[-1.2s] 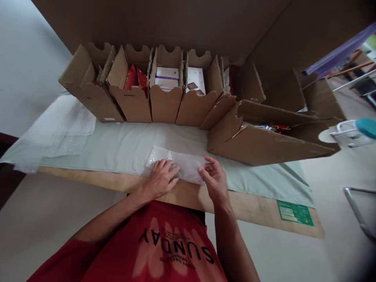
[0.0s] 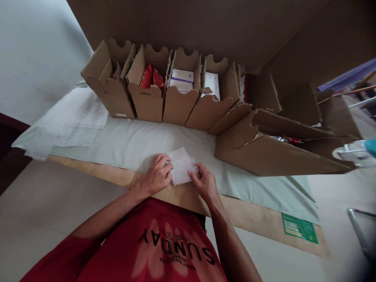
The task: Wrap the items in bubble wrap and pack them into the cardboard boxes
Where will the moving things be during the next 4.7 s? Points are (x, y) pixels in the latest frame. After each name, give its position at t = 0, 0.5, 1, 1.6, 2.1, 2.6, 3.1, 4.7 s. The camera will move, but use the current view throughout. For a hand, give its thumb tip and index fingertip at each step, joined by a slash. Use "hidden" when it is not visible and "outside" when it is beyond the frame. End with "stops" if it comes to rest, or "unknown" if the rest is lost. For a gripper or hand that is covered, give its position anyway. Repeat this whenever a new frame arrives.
bubble wrap sheet: (181, 166) (180, 168) (178, 169) (177, 167) (172, 166) (183, 171) (224, 187) hidden
cardboard box with clear-wrapped pastries: (277, 146) (277, 146) (277, 146) (277, 146) (277, 146) (277, 146) (277, 146) (283, 153)
left hand: (168, 169)/(174, 170) (175, 183)/(178, 178) (169, 175)/(173, 171) (166, 166)/(169, 159) (164, 165)/(166, 159) (177, 177)/(177, 170) (214, 183)/(221, 179) unknown
right hand: (188, 171)/(189, 165) (192, 177)/(194, 169) (188, 174)/(183, 172) (182, 164)/(180, 158) (176, 167)/(172, 158) (187, 172)/(186, 172) (234, 187)/(231, 187) (312, 177)/(308, 164)

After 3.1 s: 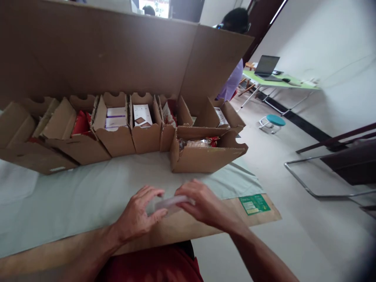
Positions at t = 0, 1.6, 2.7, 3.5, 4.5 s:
bubble wrap sheet: (170, 204) hidden hidden (209, 151) hidden
cardboard box with clear-wrapped pastries: (204, 151) (208, 151) (171, 171) (197, 163) (207, 134)
right hand: (178, 200)/(177, 200) (228, 163)/(227, 152) (196, 187)/(198, 179) (220, 152)/(217, 142) (221, 150)/(210, 151)

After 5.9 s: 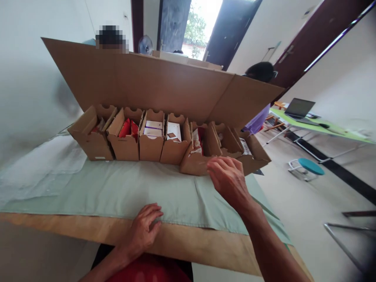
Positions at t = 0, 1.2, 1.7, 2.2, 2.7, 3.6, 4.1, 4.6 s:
cardboard box with red and white snack pouches: (200, 150) (184, 194) (226, 182) stops
left hand: (157, 221)/(164, 216) (163, 230)/(161, 206) (187, 173)/(192, 160) (187, 135)/(183, 133) unknown
right hand: (208, 168)/(203, 164) (212, 200)/(213, 187) (249, 194)/(252, 188) (237, 196)/(241, 191) (238, 196)/(241, 191) unknown

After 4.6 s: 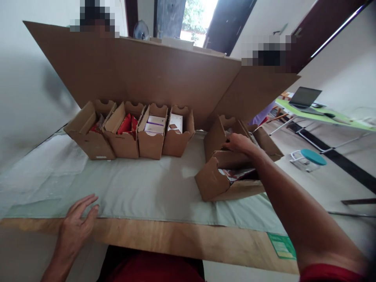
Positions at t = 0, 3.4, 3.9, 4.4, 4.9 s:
bubble wrap sheet: hidden hidden (146, 220) (137, 215) (146, 187)
right hand: (223, 145)/(225, 144) (156, 222)/(156, 194) (171, 198)/(169, 198) (166, 206)/(163, 203) unknown

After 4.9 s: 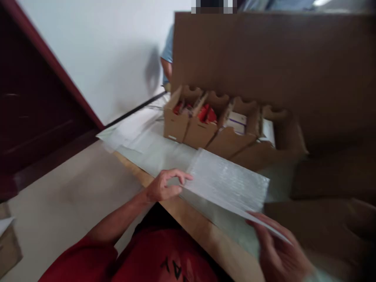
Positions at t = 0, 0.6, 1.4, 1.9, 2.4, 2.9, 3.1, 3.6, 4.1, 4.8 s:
bubble wrap sheet: (228, 186) (214, 196) (212, 194) (214, 201) (218, 199) (222, 200) (220, 200) (222, 196) (217, 218) hidden
left hand: (181, 191)/(185, 186) (182, 193)/(190, 180) (190, 183)/(191, 171) (194, 179)/(197, 168) (209, 230)/(225, 224) (209, 206)/(215, 194) (206, 200)/(210, 188) (205, 204)/(203, 194) (213, 222)/(217, 202) outside

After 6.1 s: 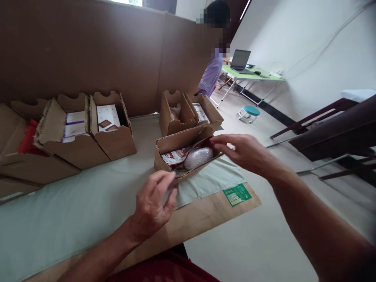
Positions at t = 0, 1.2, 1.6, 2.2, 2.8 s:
bubble wrap sheet: (199, 158) (170, 171) (140, 173) (164, 159) (157, 146)
cardboard box with red and white snack pouches: (187, 155) (158, 169) (124, 176) (149, 168) (147, 158)
left hand: (172, 188)/(176, 172) (124, 203)/(102, 163) (91, 218)/(71, 184) (148, 230)/(127, 199) (143, 200)/(128, 183)
right hand: (215, 148)/(209, 147) (193, 176)/(198, 148) (165, 176)/(169, 151) (177, 137)/(171, 129) (168, 141)/(162, 130)

